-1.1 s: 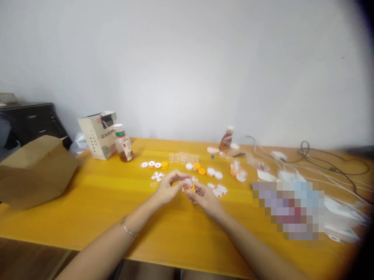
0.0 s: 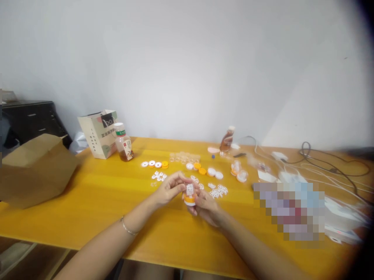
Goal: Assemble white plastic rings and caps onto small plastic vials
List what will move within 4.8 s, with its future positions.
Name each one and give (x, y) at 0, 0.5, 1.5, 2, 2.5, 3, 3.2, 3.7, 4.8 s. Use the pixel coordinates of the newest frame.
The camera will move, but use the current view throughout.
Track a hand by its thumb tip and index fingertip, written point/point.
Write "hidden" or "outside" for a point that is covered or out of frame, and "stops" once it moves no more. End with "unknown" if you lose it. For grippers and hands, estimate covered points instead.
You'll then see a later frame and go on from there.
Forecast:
clear vial with orange and white base: (190, 195) (191, 192) (189, 196) (190, 186) (191, 186) (189, 183) (189, 185) (189, 183) (234, 171)
left hand: (186, 186)/(188, 183) (188, 188)/(187, 183) (186, 186)/(194, 183) (188, 183)/(191, 173) (189, 188)/(193, 173) (189, 187)/(190, 175) (190, 187)/(191, 177) (191, 187)/(189, 180) (190, 192)/(194, 181)
right hand: (194, 197)/(187, 199) (191, 195)/(189, 196) (195, 194)/(187, 197) (190, 190)/(189, 194) (191, 190)/(188, 193) (193, 188)/(191, 178) (194, 187)/(192, 181) (189, 191)/(194, 182) (228, 174)/(232, 170)

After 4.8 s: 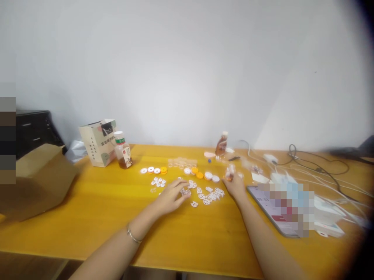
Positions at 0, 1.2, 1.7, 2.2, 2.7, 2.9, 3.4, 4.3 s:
small white plastic ring: hidden hidden (163, 184) (181, 209) (181, 209) (181, 209) hidden hidden
white disc with center hole: (144, 170) (144, 170) (144, 170) (144, 170) (144, 170) (152, 177) (183, 204) (183, 210)
left hand: (189, 196)/(192, 184) (151, 174)/(152, 174) (165, 181)/(164, 182) (184, 207)/(182, 204) (145, 173)/(144, 172) (146, 171)/(144, 173) (182, 211)/(187, 199) (150, 185)/(152, 186)
right hand: (224, 177)/(227, 173) (219, 173)/(224, 178) (216, 174)/(221, 179) (215, 174)/(221, 180) (213, 174)/(220, 180) (213, 174)/(220, 180) (214, 174)/(220, 180) (208, 175)/(213, 182)

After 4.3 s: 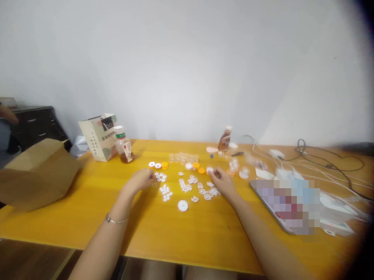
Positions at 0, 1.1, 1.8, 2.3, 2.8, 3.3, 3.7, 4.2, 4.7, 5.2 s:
left hand: (151, 180)/(153, 181) (155, 181)/(153, 184) (182, 201)/(182, 203) (182, 201)/(181, 203) (183, 201)/(182, 201) (182, 199)/(182, 199) (182, 203)/(183, 202) (181, 203)/(183, 202) (181, 202)/(182, 202) (180, 200)/(181, 200)
right hand: (209, 171)/(215, 178) (189, 195)/(189, 193) (183, 212)/(182, 197) (183, 212)/(182, 196) (183, 211)/(183, 196) (183, 211)/(184, 198) (183, 210)/(184, 197) (183, 210)/(183, 200) (183, 209)/(184, 202) (183, 205)/(181, 201)

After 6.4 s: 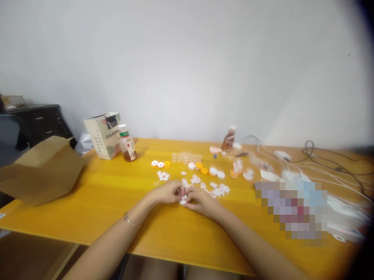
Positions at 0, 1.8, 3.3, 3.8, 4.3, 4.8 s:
white disc with center hole: (183, 201) (190, 184) stops
left hand: (182, 199)/(183, 196) (160, 175)/(163, 177) (168, 184)/(169, 185) (171, 181)/(172, 182) (187, 187)/(186, 189) (180, 180)/(183, 181)
right hand: (185, 205)/(185, 206) (191, 189)/(191, 182) stops

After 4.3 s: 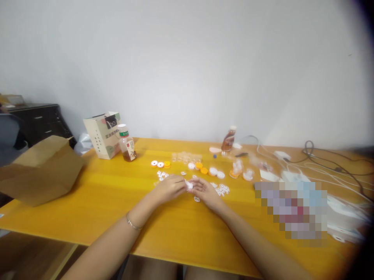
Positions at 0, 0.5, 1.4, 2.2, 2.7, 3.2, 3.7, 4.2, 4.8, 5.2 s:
white disc with center hole: (189, 185) (189, 185) (189, 186) (186, 190) (186, 190) (192, 181) (199, 175) (208, 169) (208, 169) (198, 174)
orange round cap: (199, 166) (199, 166) (199, 166) (199, 166) (199, 166) (199, 166) (199, 166) (199, 166) (200, 166) (187, 171)
left hand: (187, 187)/(186, 189) (180, 180)/(183, 181) (166, 187)/(169, 187) (186, 186)/(189, 187) (186, 185)/(187, 185) (182, 178)/(183, 178) (186, 187)/(191, 183) (189, 185)/(192, 179) (200, 166)/(201, 166) (184, 170)/(185, 171)
right hand: (189, 190)/(190, 182) (190, 189)/(191, 181) (190, 190)/(190, 182) (188, 193)/(187, 184) (188, 193)/(190, 184) (194, 185)/(196, 178) (200, 178)/(201, 171) (208, 171)/(211, 166) (209, 172)/(210, 167) (199, 177)/(200, 170)

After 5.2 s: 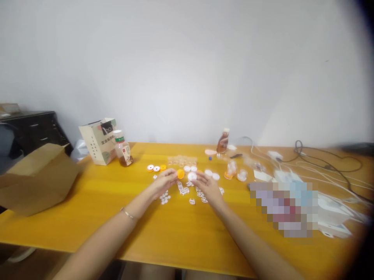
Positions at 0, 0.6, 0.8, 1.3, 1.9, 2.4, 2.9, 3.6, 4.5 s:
white disc with center hole: (192, 177) (189, 182) (189, 184) (187, 187) (177, 209) (179, 212) stops
orange round cap: (181, 174) (185, 180) (186, 183) (185, 187) (177, 204) (179, 206) stops
left hand: (178, 173)/(179, 175) (184, 183)/(187, 175) (184, 187)/(190, 178) (183, 191)/(189, 182) (175, 211)/(182, 206) (179, 191)/(185, 188) (183, 194)/(185, 193) (181, 190)/(183, 191) (184, 192)/(183, 192)
right hand: (193, 180)/(194, 172) (189, 185)/(188, 178) (188, 187)/(187, 179) (188, 190)/(190, 181) (193, 187)/(195, 188) (200, 181)/(198, 178) (217, 176)/(216, 179) (208, 181)/(210, 183) (203, 181)/(203, 181)

